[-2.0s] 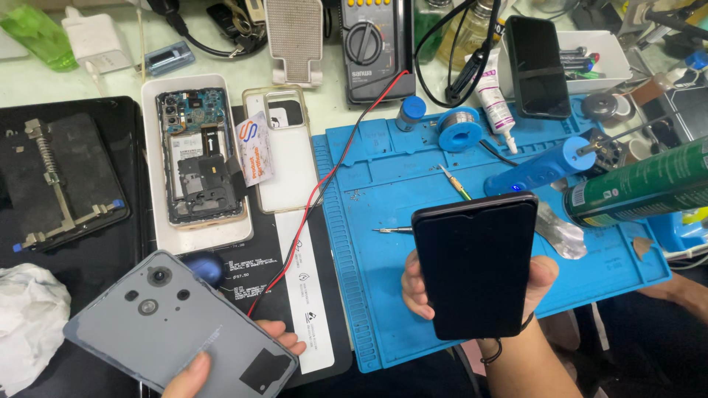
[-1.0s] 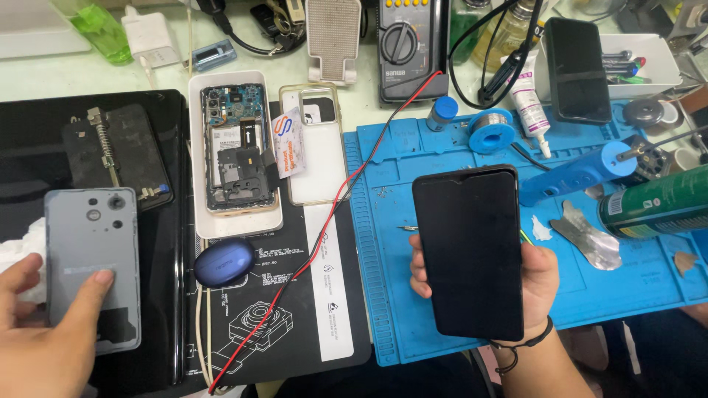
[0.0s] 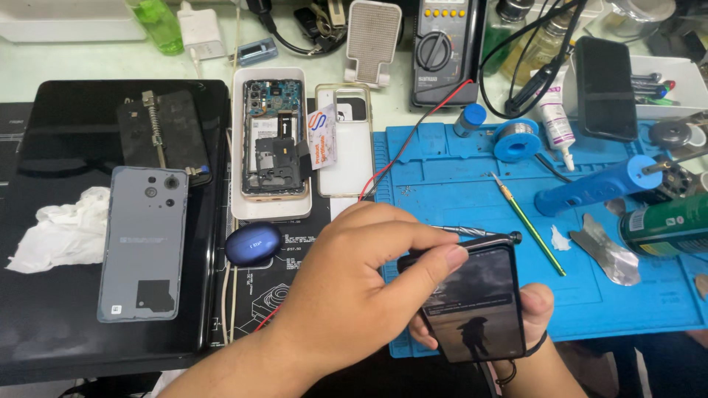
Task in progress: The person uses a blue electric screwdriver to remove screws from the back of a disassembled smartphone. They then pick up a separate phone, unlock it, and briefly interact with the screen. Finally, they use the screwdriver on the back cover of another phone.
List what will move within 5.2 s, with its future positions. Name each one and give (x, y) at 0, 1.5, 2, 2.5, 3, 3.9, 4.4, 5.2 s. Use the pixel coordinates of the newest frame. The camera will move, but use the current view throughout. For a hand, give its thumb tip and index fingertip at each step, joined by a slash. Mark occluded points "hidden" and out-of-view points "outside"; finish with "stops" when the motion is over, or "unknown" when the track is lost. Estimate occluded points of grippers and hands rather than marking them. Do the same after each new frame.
black smartphone with open back: (469, 301) (464, 283) (463, 280) (462, 281) (467, 278) (466, 276) (469, 279) (468, 284)
left hand: (463, 259)/(457, 246) (445, 328)/(393, 232) (465, 366)/(387, 236) (461, 368)/(388, 238) (445, 350)/(399, 247) (461, 359)/(404, 245) (452, 358)/(402, 249) (452, 357)/(407, 253)
right hand: (537, 293)/(431, 257) (537, 274)/(424, 263) (538, 272)/(423, 238) (535, 275)/(427, 239) (541, 270)/(431, 250) (542, 270)/(430, 246) (545, 273)/(430, 256) (538, 272)/(439, 257)

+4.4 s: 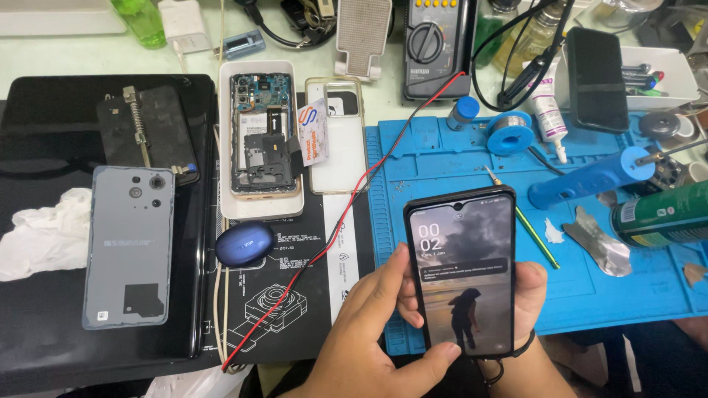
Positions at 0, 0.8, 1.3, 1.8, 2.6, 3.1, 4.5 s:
black smartphone with open back: (464, 273) (463, 278) (446, 269) (448, 277) (424, 271) (421, 272) (431, 269)
left hand: (448, 352)/(397, 245) (448, 351)/(402, 248) (438, 333)/(386, 236) (440, 336)/(391, 237) (456, 364)/(405, 232) (462, 352)/(400, 226) (463, 344)/(372, 238)
right hand: (539, 265)/(424, 251) (532, 264)/(434, 251) (492, 247)/(413, 249) (498, 264)/(416, 257) (452, 308)/(446, 250) (462, 302)/(467, 280) (471, 291)/(477, 271)

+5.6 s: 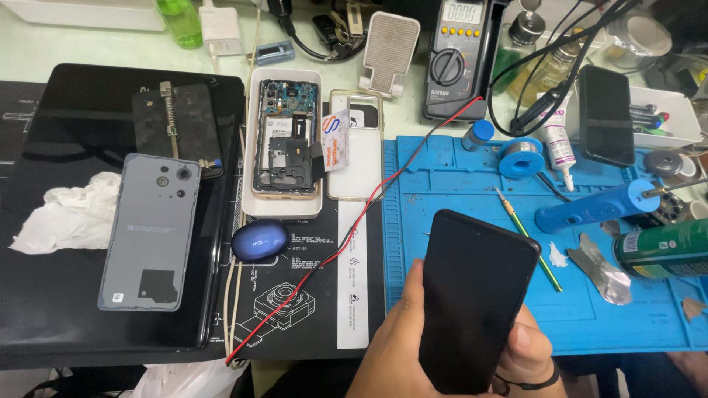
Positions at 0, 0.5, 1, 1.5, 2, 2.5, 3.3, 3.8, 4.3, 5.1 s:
gray phone back cover: (149, 231) (149, 231) (149, 231) (149, 231) (149, 231) (149, 231) (162, 230) (59, 253) (254, 218) (291, 223)
black smartphone with open back: (473, 304) (481, 303) (488, 308) (500, 289) (470, 292) (439, 287) (411, 292) stops
blue electric screwdriver: (601, 207) (601, 207) (601, 207) (601, 207) (601, 207) (601, 207) (601, 207) (601, 207) (492, 291) (416, 350)
left hand: outside/(431, 259) outside/(447, 257) (499, 389)/(424, 262) (476, 392)/(436, 272) (443, 368)/(404, 275) (369, 352)/(327, 269) (191, 263)/(93, 207) (94, 273)/(89, 250) (247, 250)/(283, 206) (263, 248)/(340, 223)
right hand: (519, 327)/(456, 263) (531, 328)/(461, 268) (539, 332)/(472, 280) (559, 273)/(473, 254) (529, 298)/(436, 269) (457, 342)/(438, 257) (492, 307)/(496, 257) (615, 257)/(647, 248) (515, 221)/(533, 211) (398, 353)/(394, 332)

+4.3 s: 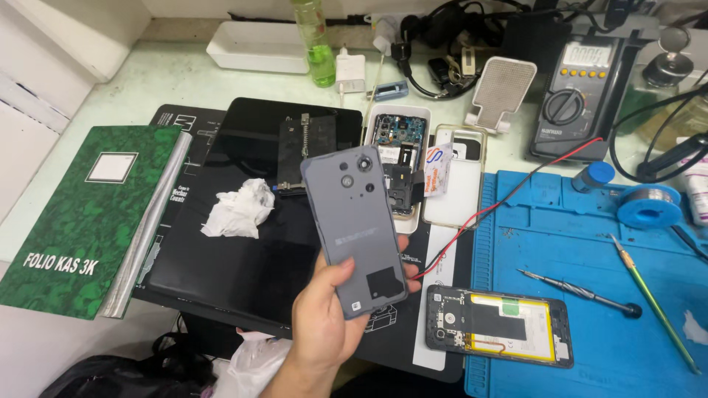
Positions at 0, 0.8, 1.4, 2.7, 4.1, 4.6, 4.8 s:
gray phone back cover: (354, 230) (385, 239) (389, 242) (393, 244) (386, 243) (365, 251) (359, 252)
blue electric screwdriver: (595, 356) outside outside outside outside outside outside
left hand: (343, 257)/(377, 223) (357, 258)/(429, 247) (358, 260)/(435, 258) (360, 259)/(439, 263) (390, 296)/(440, 253) (377, 299)/(407, 221) (337, 275)/(407, 224)
right hand: (636, 282)/(663, 275) outside/(464, 380) outside/(478, 391) outside/(495, 395) outside outside outside

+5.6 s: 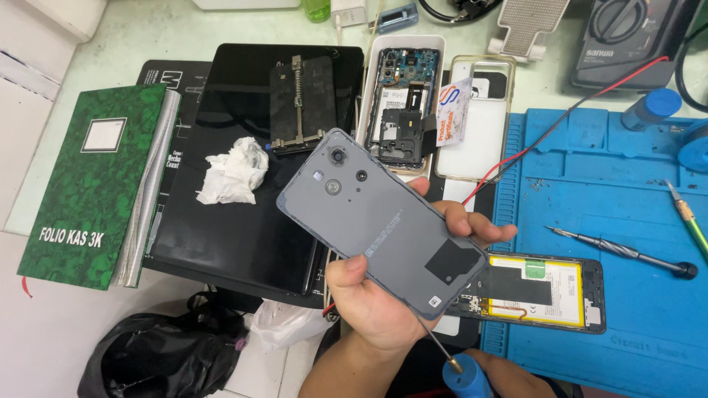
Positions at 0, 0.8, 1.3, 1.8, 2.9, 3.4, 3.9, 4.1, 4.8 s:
gray phone back cover: (382, 224) (424, 244) (383, 234) (398, 240) (410, 249) (426, 259) (446, 268) (424, 257) (428, 264)
blue electric screwdriver: (469, 378) (515, 361) (497, 370) (483, 368) (483, 370) (480, 369) (479, 367) (486, 366) (479, 367)
left hand: (353, 256)/(420, 193) (419, 283)/(473, 199) (291, 230)/(412, 191) (320, 236)/(426, 203) (337, 247)/(438, 215) (358, 254)/(459, 221) (381, 268)/(487, 243) (355, 254)/(455, 224) (356, 261)/(464, 239)
right hand: (464, 371)/(457, 340) (544, 380)/(492, 336) (494, 378)/(477, 341) (473, 379)/(471, 340) (475, 382)/(482, 339) (470, 386)/(477, 336) (472, 385)/(477, 326) (472, 382)/(478, 335) (468, 386)/(475, 338)

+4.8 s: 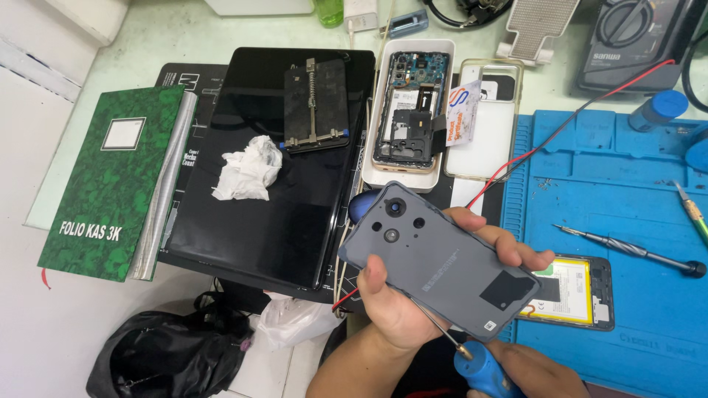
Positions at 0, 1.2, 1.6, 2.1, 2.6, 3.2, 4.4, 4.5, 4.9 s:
gray phone back cover: (437, 261) (393, 237) (401, 243) (442, 256) (441, 249) (458, 257) (471, 267) stops
blue electric screwdriver: (486, 371) (491, 377) (488, 376) (525, 352) (545, 356) (504, 371) (491, 374) (489, 373) (485, 373)
left hand: (366, 257)/(472, 237) (306, 228)/(422, 185) (318, 233)/(430, 208) (383, 250)/(464, 209) (344, 235)/(404, 183) (355, 240)/(404, 201) (373, 247)/(425, 209) stops
right hand: (474, 390)/(481, 341) (482, 393)/(486, 353) outside/(480, 351) (528, 357)/(503, 317) (533, 364)/(534, 319) (491, 383)/(495, 337) (484, 390)/(487, 343) (480, 391)/(484, 345) (473, 389)/(476, 347)

